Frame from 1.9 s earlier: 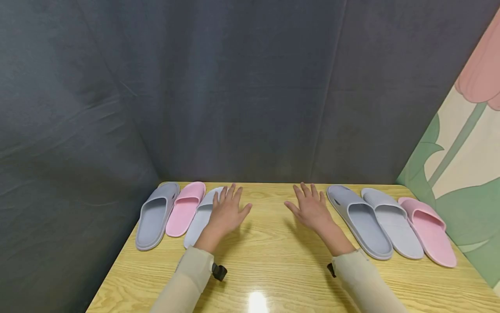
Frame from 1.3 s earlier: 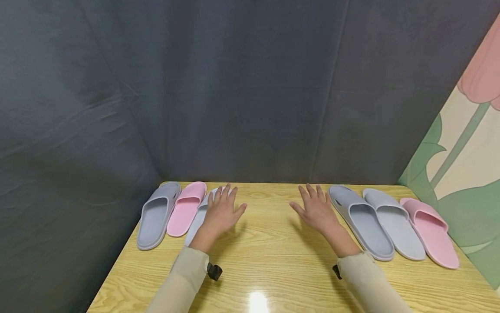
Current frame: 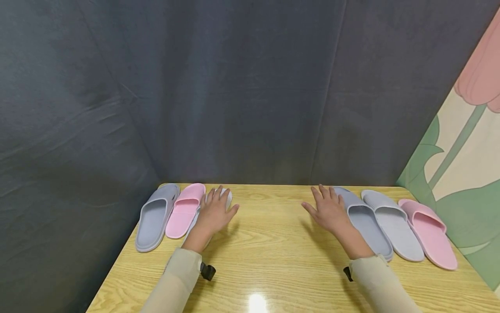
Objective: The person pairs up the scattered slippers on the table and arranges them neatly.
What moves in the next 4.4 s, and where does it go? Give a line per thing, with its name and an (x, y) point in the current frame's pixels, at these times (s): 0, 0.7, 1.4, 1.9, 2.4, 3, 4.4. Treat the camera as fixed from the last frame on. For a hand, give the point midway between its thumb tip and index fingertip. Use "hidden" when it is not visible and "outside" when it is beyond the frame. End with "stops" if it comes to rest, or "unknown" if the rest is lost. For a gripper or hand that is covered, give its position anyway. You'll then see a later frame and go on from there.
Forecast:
right hand: (314, 195) (321, 195) (331, 195) (337, 195) (341, 196) (347, 197) (358, 195)

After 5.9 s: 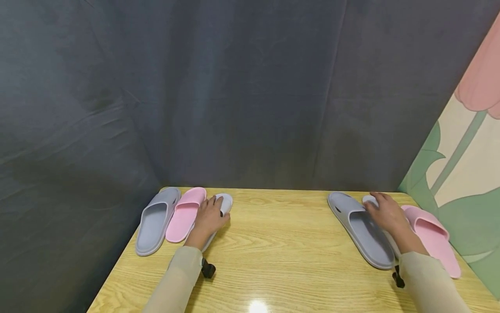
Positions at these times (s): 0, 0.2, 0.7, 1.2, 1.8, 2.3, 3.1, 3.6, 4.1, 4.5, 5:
right hand: (373, 198) (375, 199) (377, 201) (380, 204) (381, 204) (382, 204) (381, 205) (382, 202) (381, 200) (381, 197) (379, 195)

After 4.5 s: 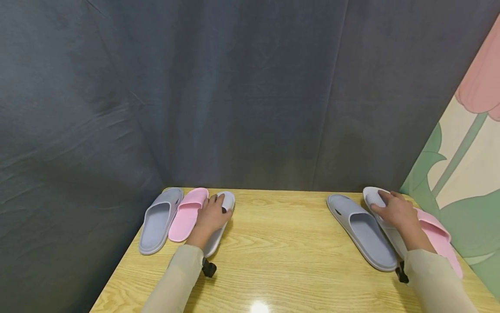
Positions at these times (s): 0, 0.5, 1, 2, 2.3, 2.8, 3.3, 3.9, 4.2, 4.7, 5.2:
light gray slipper: (213, 223) (214, 223) (214, 222) (217, 222) (217, 221) (220, 222) (223, 222) (227, 223) (229, 223) (232, 224) (236, 224)
light gray slipper: (395, 228) (391, 226) (388, 225) (379, 226) (376, 226) (370, 227) (363, 226) (354, 226) (350, 226) (343, 226) (337, 226)
left hand: (233, 201) (233, 200) (232, 199) (234, 199) (235, 199) (236, 199) (240, 198) (244, 198) (245, 199) (249, 199) (252, 199)
right hand: (382, 198) (380, 196) (377, 195) (368, 196) (366, 196) (360, 196) (354, 196) (346, 196) (342, 195) (336, 195) (330, 195)

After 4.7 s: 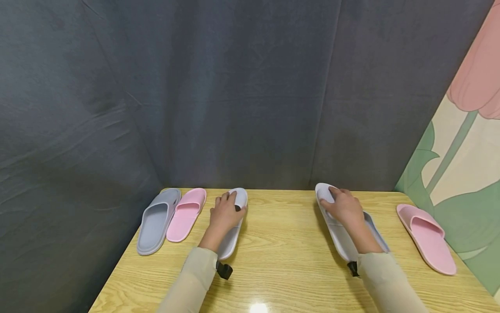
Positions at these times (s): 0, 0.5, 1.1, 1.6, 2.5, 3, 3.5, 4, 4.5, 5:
light gray slipper: (230, 223) (233, 223) (239, 223) (243, 224) (248, 224) (251, 224) (255, 221) (258, 221) (260, 221) (262, 222)
light gray slipper: (339, 223) (333, 223) (325, 223) (320, 224) (312, 225) (307, 225) (302, 224) (298, 222) stops
left hand: (246, 198) (250, 199) (255, 199) (259, 199) (264, 200) (266, 199) (270, 197) unknown
right hand: (332, 193) (326, 194) (319, 193) (314, 195) (307, 196) (303, 197) (300, 196) (297, 195) stops

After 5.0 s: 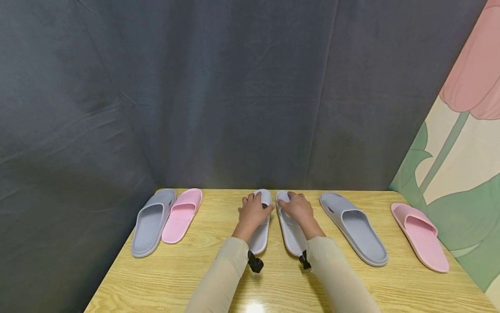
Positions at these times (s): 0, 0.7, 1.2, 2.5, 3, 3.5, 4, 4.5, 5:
left hand: (272, 198) (275, 201) (274, 203) (274, 204) (272, 202) (265, 201) (256, 203) (244, 202) (237, 201)

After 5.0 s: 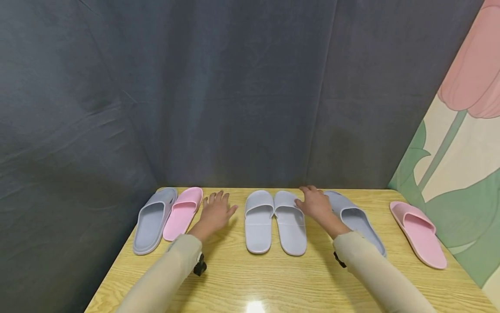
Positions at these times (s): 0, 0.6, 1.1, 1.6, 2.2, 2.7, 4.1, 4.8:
left hand: (238, 200) (229, 198) (222, 197) (212, 196) (206, 197) (203, 198) stops

